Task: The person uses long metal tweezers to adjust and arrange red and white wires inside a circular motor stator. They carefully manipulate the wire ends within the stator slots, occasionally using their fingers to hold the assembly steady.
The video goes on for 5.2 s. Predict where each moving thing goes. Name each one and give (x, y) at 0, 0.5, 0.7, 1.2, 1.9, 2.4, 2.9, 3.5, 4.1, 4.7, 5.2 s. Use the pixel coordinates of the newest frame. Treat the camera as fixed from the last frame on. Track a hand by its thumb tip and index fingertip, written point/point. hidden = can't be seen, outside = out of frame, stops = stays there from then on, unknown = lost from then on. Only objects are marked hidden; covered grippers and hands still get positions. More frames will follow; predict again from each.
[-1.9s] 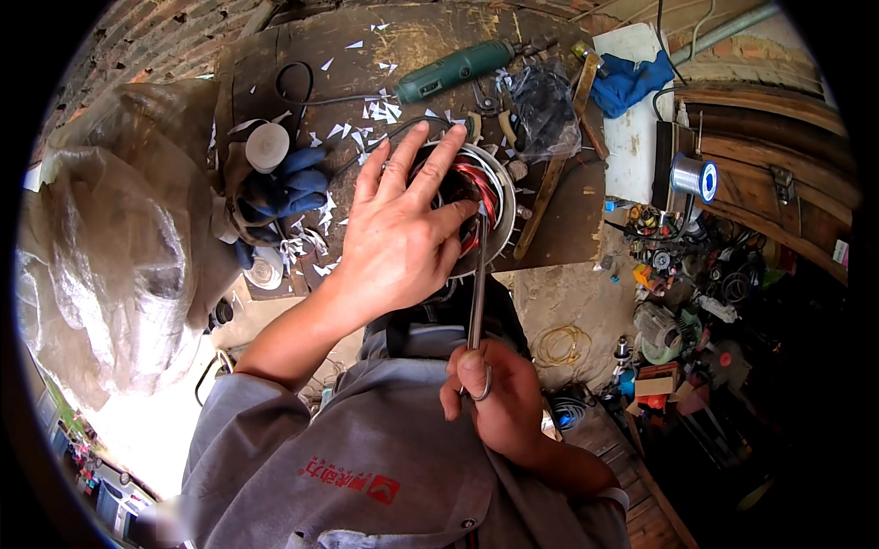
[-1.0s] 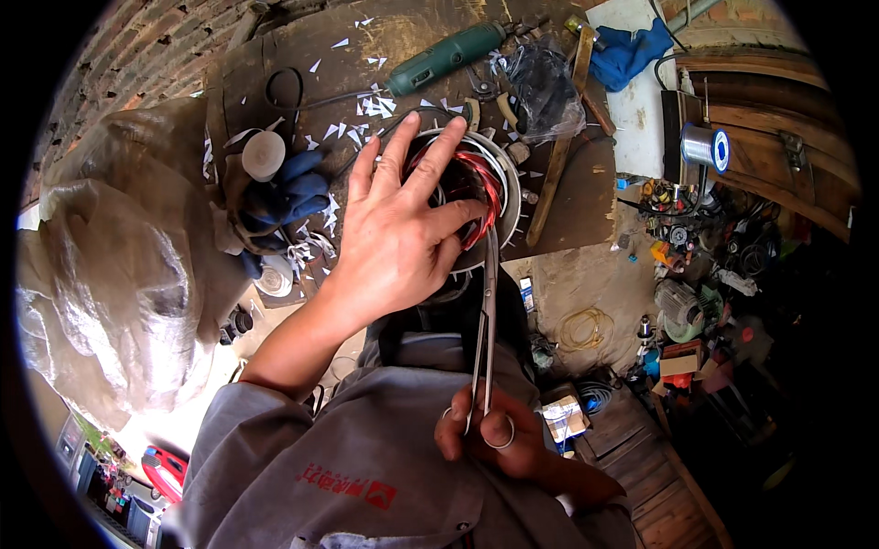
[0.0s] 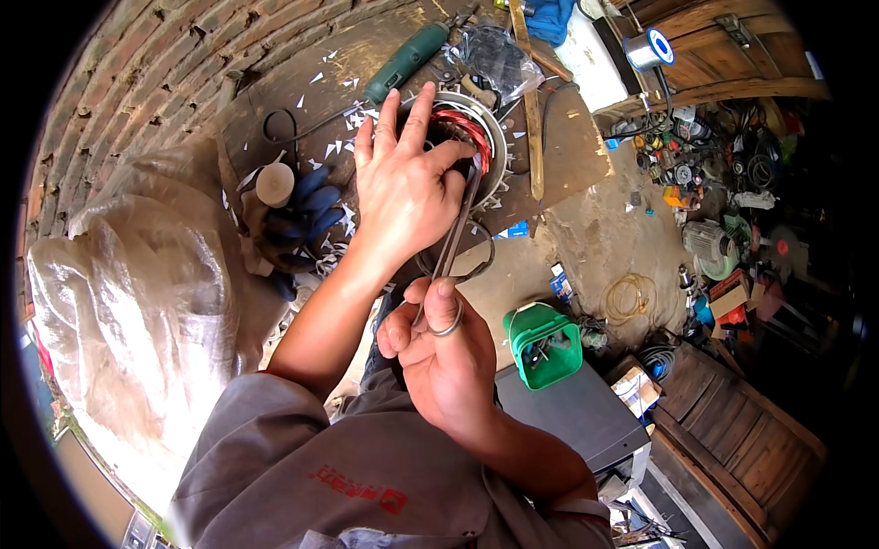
long metal scissors: (453, 240) (461, 220) (458, 247) (572, 248) (511, 230) (511, 208) (502, 213) (486, 238) (489, 256) (498, 228) (497, 226)
left hand: (440, 170)/(464, 149) (437, 170)/(460, 153) (419, 167)/(436, 151) (352, 165)/(364, 147) (404, 260)/(395, 243) (477, 246)/(473, 206) (475, 244)/(467, 206) (451, 253)/(420, 199) (444, 257)/(411, 197) (425, 248)/(402, 187) (407, 244)/(404, 190)
right hand: (454, 281)/(409, 292) (453, 260)/(416, 278) (452, 303)/(432, 325) (594, 332)/(575, 343) (580, 249)/(583, 282) (579, 197)/(587, 243) (568, 204)/(583, 248) (529, 268)/(548, 300) (522, 314)/(534, 332) (580, 243)/(564, 291) (575, 227)/(564, 278)

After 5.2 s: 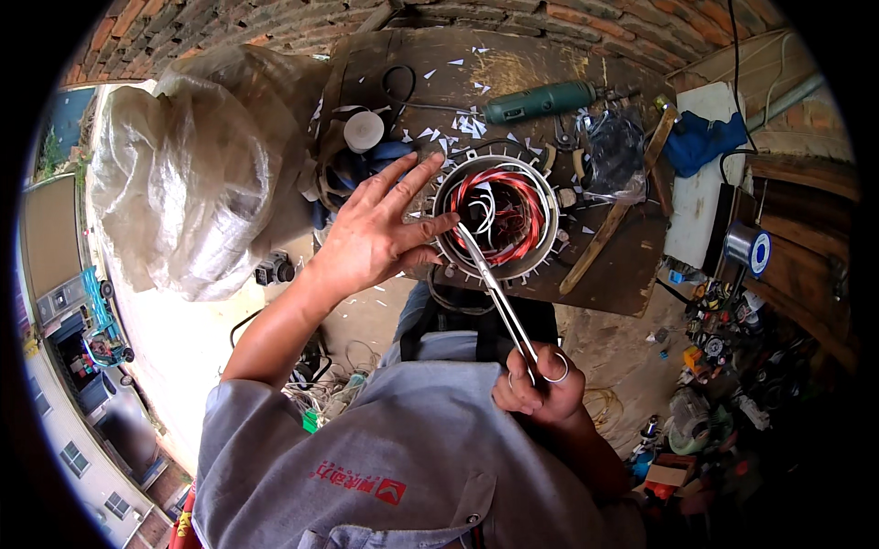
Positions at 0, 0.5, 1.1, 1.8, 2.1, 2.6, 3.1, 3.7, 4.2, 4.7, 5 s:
long metal scissors: (501, 302) (505, 301) (491, 301) (484, 300) (480, 301) (467, 301) (446, 299) (419, 288) (413, 292) (449, 300) (463, 294)
left hand: (428, 262)/(454, 220) (423, 258)/(450, 217) (425, 254)/(447, 205) (426, 252)/(452, 192) unknown
right hand: (557, 349)/(519, 378) (560, 342)/(526, 373) (533, 350)/(500, 375) (522, 349)/(492, 374) (506, 353)/(483, 375) (473, 355)/(456, 373) (424, 348)/(416, 365) (386, 322)/(382, 344) (367, 344)/(367, 353) (443, 376)/(412, 376) (481, 370)/(441, 379)

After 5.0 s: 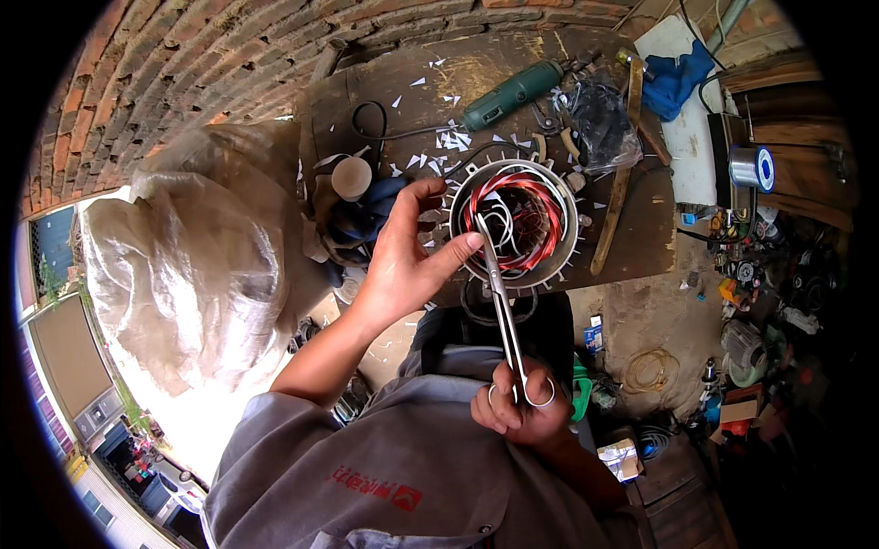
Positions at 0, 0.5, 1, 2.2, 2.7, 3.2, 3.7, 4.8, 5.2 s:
long metal scissors: (503, 309) (499, 305) (497, 303) (442, 289) (433, 284) (431, 283) (480, 319) (680, 209) (644, 186)
left hand: (477, 242)/(441, 186) (483, 246)/(443, 188) (481, 243)/(445, 194) (445, 237)/(468, 198) (438, 240)/(468, 197) (443, 241)/(465, 196) (417, 238)/(422, 208) (393, 189)/(387, 161) (447, 197)/(452, 160)
right hand: (544, 376)/(508, 398) (549, 368)/(507, 390) (547, 363)/(511, 383) (412, 344)/(403, 365) (402, 327)/(377, 342) (389, 330)/(378, 341) (464, 401)/(469, 399) (629, 249)/(615, 225) (593, 217)/(583, 199)

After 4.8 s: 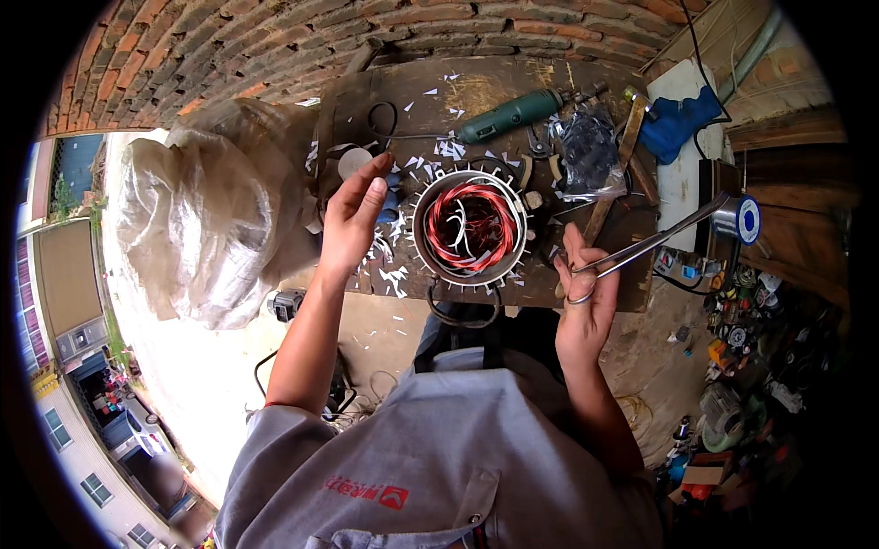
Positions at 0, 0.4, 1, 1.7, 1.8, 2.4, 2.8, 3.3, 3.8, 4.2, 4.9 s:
long metal scissors: (643, 244) (608, 215) (583, 143) (578, 313) (546, 339) (501, 327) (500, 320) (498, 314) (497, 308) (488, 301) (478, 295)
motor stator with red windings: (470, 226) (474, 224) (484, 220) stops
left hand: (381, 180)/(384, 155) (423, 194)/(440, 165) (442, 271)/(426, 196) (484, 295)/(499, 268) (487, 299)/(504, 271) stops
right hand: (581, 272)/(576, 249) (551, 236)/(547, 218) (557, 158)/(539, 161) (547, 398)/(534, 387) (523, 425)/(506, 409) (505, 410)/(461, 398) (513, 390)/(462, 388) (497, 388)/(462, 382) (497, 381)/(462, 375) (487, 366)/(450, 359) (470, 341)/(444, 355)

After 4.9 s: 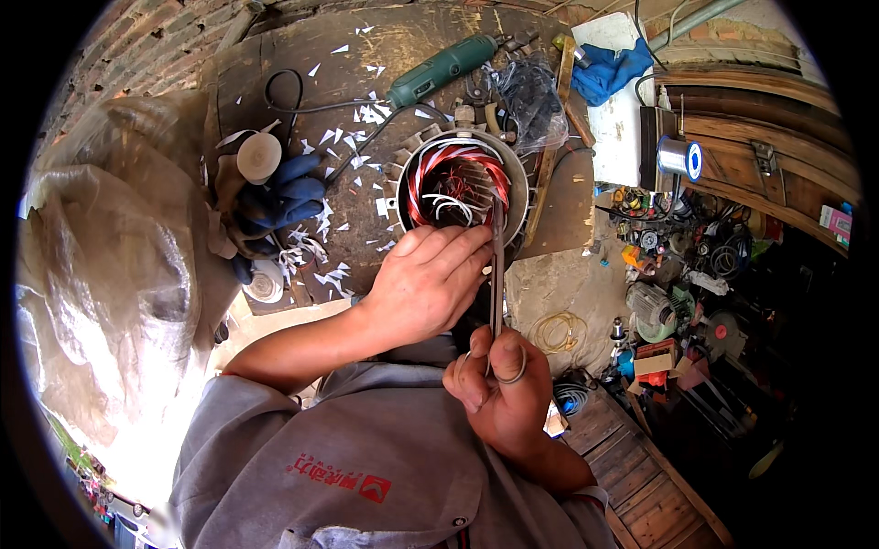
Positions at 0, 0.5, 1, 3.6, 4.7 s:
long metal scissors: (496, 285) (493, 298) (485, 320) (632, 217) (614, 203)
left hand: (471, 281)/(488, 248) (464, 283)/(481, 252) (453, 274)/(472, 248) (367, 146)/(392, 120) (368, 257)/(360, 216)
right hand: (513, 339)/(478, 361) (513, 372)/(470, 383) (504, 408)/(444, 398) (588, 237)/(569, 217) (596, 291)/(586, 282)

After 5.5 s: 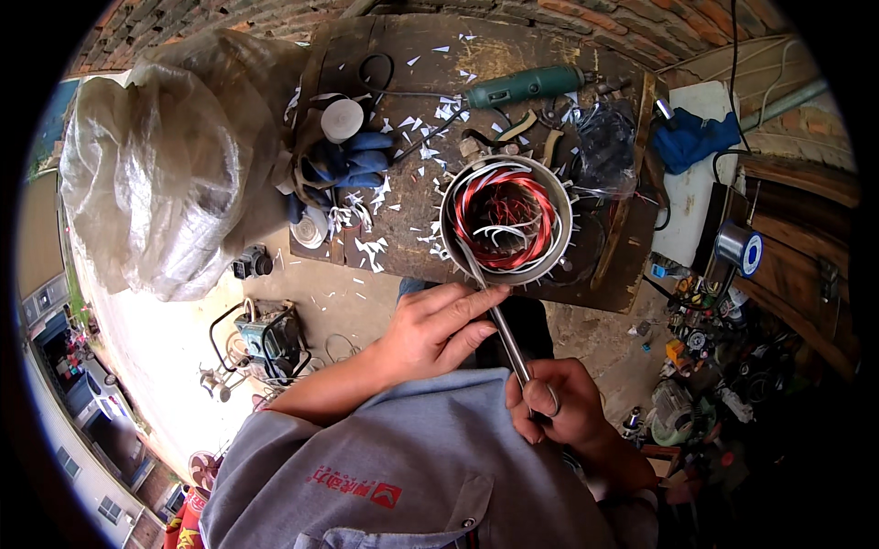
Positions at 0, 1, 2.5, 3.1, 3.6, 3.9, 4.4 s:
long metal scissors: (500, 323) (502, 322) (473, 325) (486, 312) stops
motor stator with red windings: (505, 220) (505, 220) (505, 220) (526, 223) (536, 226) stops
left hand: (490, 326)/(503, 286) (495, 326)/(506, 293) (433, 286)/(428, 203) (438, 275)/(445, 211) (435, 272)/(439, 217) stops
right hand: (525, 384)/(508, 406) (527, 385)/(520, 406) (488, 415)/(473, 425) (517, 382)/(481, 402) (505, 370)/(485, 397) (495, 371)/(486, 400) (487, 374)/(483, 404)

